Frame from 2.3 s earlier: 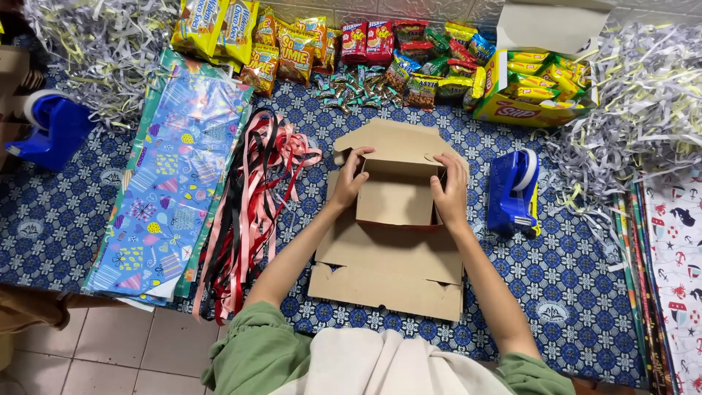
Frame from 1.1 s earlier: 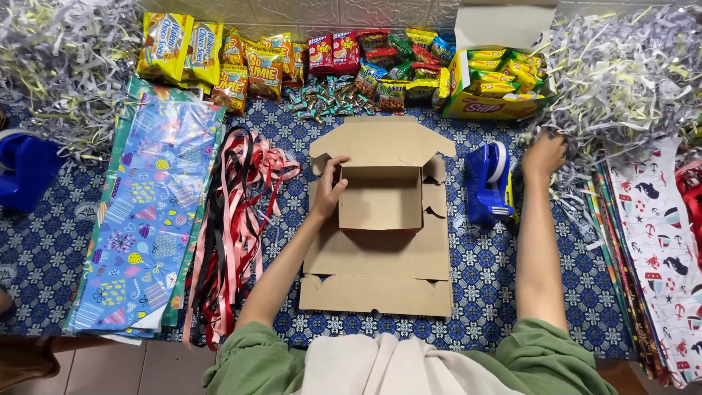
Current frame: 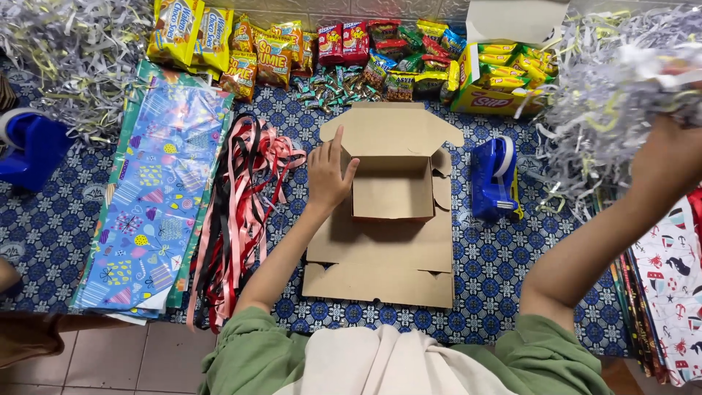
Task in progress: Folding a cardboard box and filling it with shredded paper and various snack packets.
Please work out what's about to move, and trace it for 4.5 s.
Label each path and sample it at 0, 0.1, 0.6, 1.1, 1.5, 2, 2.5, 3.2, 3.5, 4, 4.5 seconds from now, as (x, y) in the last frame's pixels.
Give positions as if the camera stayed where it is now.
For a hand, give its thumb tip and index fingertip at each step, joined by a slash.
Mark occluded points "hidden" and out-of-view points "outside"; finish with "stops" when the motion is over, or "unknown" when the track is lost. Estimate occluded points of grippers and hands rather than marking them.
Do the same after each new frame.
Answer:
bunch of white shredded paper: (658, 82) (591, 101) (383, 155) (379, 156) (367, 161) (349, 151) (377, 169) (392, 198) (392, 208) (412, 175) (427, 153)
left hand: (360, 160)/(346, 129) (365, 160)/(359, 134) (369, 166)/(374, 132) (362, 158)/(350, 133) (355, 156)/(346, 133) (353, 157)/(349, 136) (370, 180)/(373, 161) (370, 205)/(383, 204) (386, 203)/(405, 204) (408, 166)/(429, 155) (395, 189)/(387, 150)
right hand: (657, 111)/(670, 104) (599, 89)/(604, 84) (386, 155)/(376, 153) (394, 185)/(388, 126) (417, 168)/(408, 151) (537, 108)/(531, 100) (653, 116)/(683, 106) (475, 151)/(476, 121) (405, 222)/(373, 158) (404, 190)/(401, 146) (415, 163)/(410, 140)

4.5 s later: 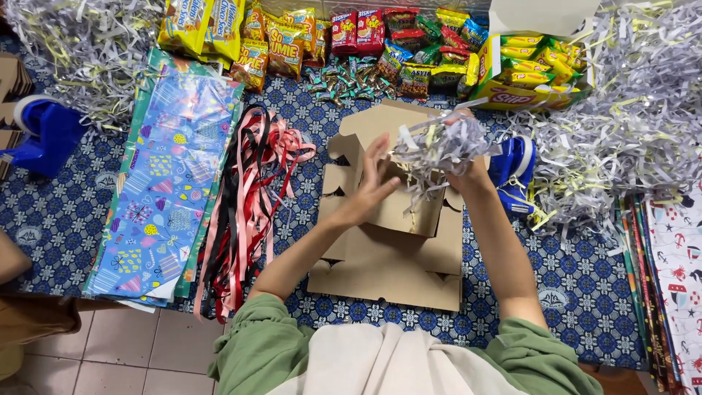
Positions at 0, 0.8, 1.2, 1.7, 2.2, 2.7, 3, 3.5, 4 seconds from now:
bunch of white shredded paper: (439, 148) (396, 203) (405, 200) (400, 202) (399, 198) (393, 197) (386, 198) (391, 201) (401, 187)
left hand: (405, 185)/(398, 144) (392, 195)/(414, 179) (403, 193)/(399, 186) (384, 180)/(390, 170) (382, 217)/(385, 200) (388, 176)/(397, 161) (389, 170)/(390, 161) (409, 177)/(410, 168) (413, 196)/(407, 148)
right hand: (426, 158)/(422, 135) (406, 219)/(401, 192) (417, 192)/(415, 186) (424, 194)/(415, 181) (409, 231)/(407, 216) (408, 206)/(397, 177) (418, 201)/(405, 192) (383, 210)/(391, 182) (401, 181)/(406, 180)

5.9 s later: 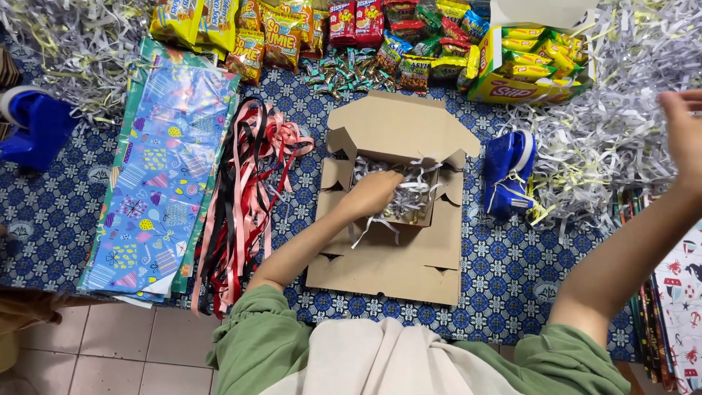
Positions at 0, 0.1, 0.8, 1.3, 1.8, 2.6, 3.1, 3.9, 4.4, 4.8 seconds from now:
bunch of white shredded paper: (400, 194) (400, 194) (387, 192) (385, 194) (395, 202) (401, 197) (393, 197) stops
left hand: (390, 191)/(401, 179) (402, 193)/(413, 176) (351, 179)/(362, 178) (353, 187)/(359, 180) (382, 186)/(388, 177) (379, 196)/(385, 187) (388, 184)/(390, 183) (379, 164)/(379, 157) (384, 192)/(392, 178) (378, 193)/(388, 185)
right hand: (628, 101)/(646, 98) (564, 125)/(575, 116) (376, 230)/(365, 217) (388, 178)/(386, 173) (413, 203)/(394, 182) (432, 170)/(438, 164) (388, 218)/(377, 216) (418, 156)/(417, 153) (417, 193)/(409, 188) (400, 224)/(395, 217)

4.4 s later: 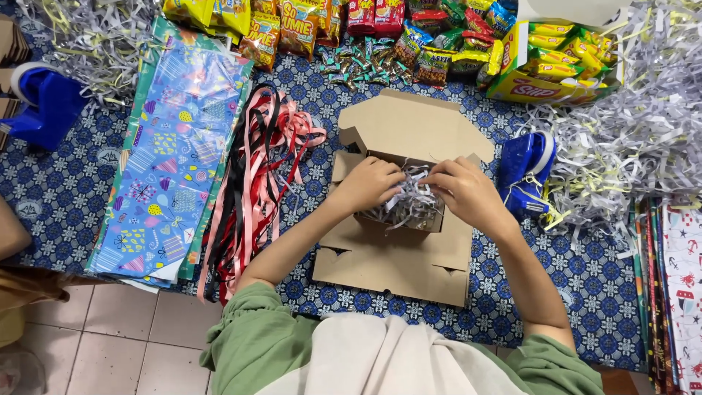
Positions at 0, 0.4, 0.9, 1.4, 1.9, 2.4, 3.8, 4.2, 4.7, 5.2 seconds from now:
left hand: (397, 190)/(406, 176) (390, 191)/(401, 183) (386, 183)/(397, 177) (398, 190)/(412, 185) (379, 193)/(387, 178) (389, 203)/(391, 190) (368, 212)/(361, 181) stops
right hand: (431, 193)/(423, 187) (412, 223)/(407, 216) (415, 214)/(411, 210) (429, 181)/(424, 172) (419, 204)/(405, 180) (441, 205)/(441, 190) (376, 224)/(371, 187) (384, 187)/(380, 180) (403, 182)/(396, 174) (409, 193)/(399, 178)

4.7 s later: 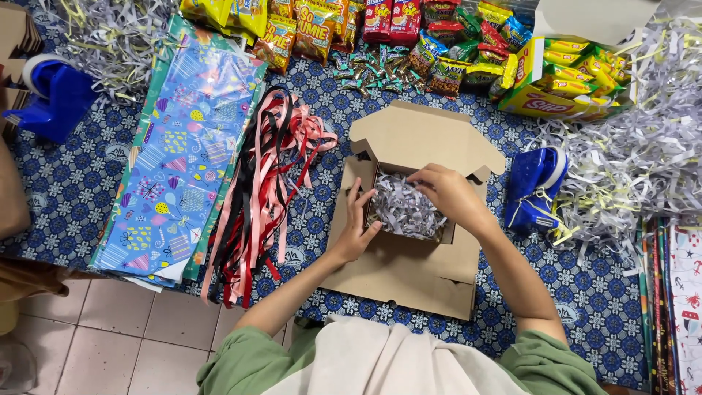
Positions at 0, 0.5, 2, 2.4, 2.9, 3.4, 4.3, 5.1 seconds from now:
yellow Walens Choco Soes packet: (205, 7) (205, 7) (205, 7) (205, 7) (205, 7) (205, 7) (205, 7) outside
left hand: (381, 219)/(376, 188) (380, 220)/(375, 189) (381, 222)/(377, 190) (379, 221)/(376, 189) (377, 219)/(376, 188) (379, 220)/(376, 190) (377, 214)/(372, 184) (219, 18)/outside
right hand: (418, 191)/(411, 183) (423, 202)/(414, 187) (414, 195)/(411, 190) (398, 213)/(401, 205) (398, 222)/(395, 219) (413, 213)/(411, 207) (443, 227)/(429, 209) (448, 238)/(436, 213)

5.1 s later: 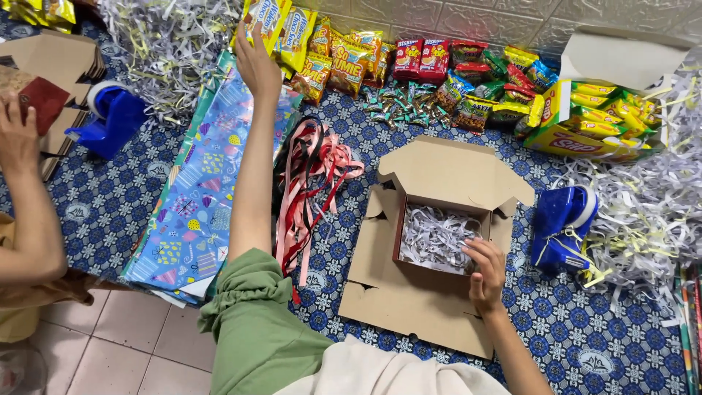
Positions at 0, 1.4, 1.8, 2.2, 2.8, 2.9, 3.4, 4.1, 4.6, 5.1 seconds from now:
yellow Walens Choco Soes packet: (262, 21) (469, 216) (496, 222) (448, 258) (440, 251) (438, 252) (439, 252) (438, 241) (438, 249) (428, 251)
left hand: (261, 58)/(258, 27) (429, 238)/(440, 225) (439, 258)/(451, 234) (420, 238)/(421, 213) (410, 239)/(410, 214) (417, 245)/(415, 223) (414, 237)/(416, 236) (407, 258)/(403, 239) (410, 268)/(402, 238) (402, 265)/(402, 235)
right hand: (474, 275)/(462, 249) (462, 272)/(480, 234) (466, 237)/(538, 209) (455, 264)/(454, 224) (445, 271)/(442, 223) (439, 278)/(437, 226) (442, 271)/(440, 230) (433, 254)/(448, 216) (438, 261)/(429, 223) (419, 260)/(416, 230)

